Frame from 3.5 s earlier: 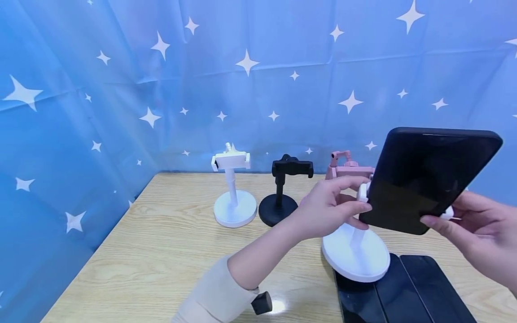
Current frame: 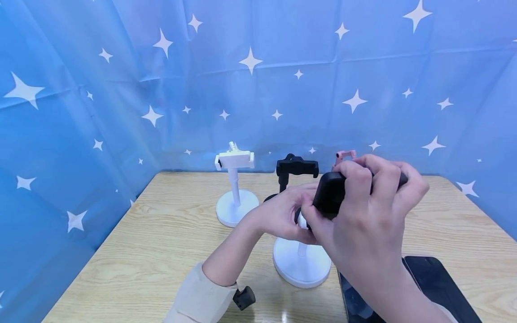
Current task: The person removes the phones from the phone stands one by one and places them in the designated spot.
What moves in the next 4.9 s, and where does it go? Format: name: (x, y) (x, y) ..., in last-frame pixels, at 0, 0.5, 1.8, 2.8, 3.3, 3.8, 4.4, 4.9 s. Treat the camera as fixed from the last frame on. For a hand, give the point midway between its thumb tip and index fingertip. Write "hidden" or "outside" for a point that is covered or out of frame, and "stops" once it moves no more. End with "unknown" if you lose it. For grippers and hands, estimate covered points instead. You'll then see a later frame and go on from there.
black smartphone: hidden (331, 194) (339, 221) hidden hidden (410, 248) (467, 287) (475, 292)
white phone stand with round base: (302, 248) (303, 249) (302, 244) (302, 248) (303, 252) (303, 248) (325, 234) (381, 229)
left hand: (337, 223) (336, 227) (331, 234) (343, 226) (341, 218) (341, 213) (370, 189) (434, 177)

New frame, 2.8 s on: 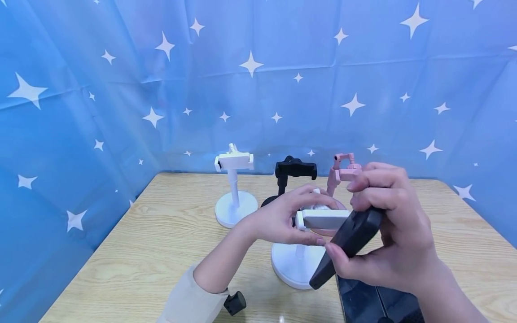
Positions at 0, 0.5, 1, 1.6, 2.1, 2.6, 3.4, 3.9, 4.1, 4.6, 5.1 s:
black smartphone: hidden hidden (406, 250) (463, 288) (471, 294) (483, 299) (478, 298) stops
white phone stand with round base: (300, 249) (301, 252) (301, 248) (322, 234) (378, 230) (392, 223) (392, 213) stops
left hand: (340, 226) (338, 219) (339, 214) (366, 191) (429, 179) (454, 173) stops

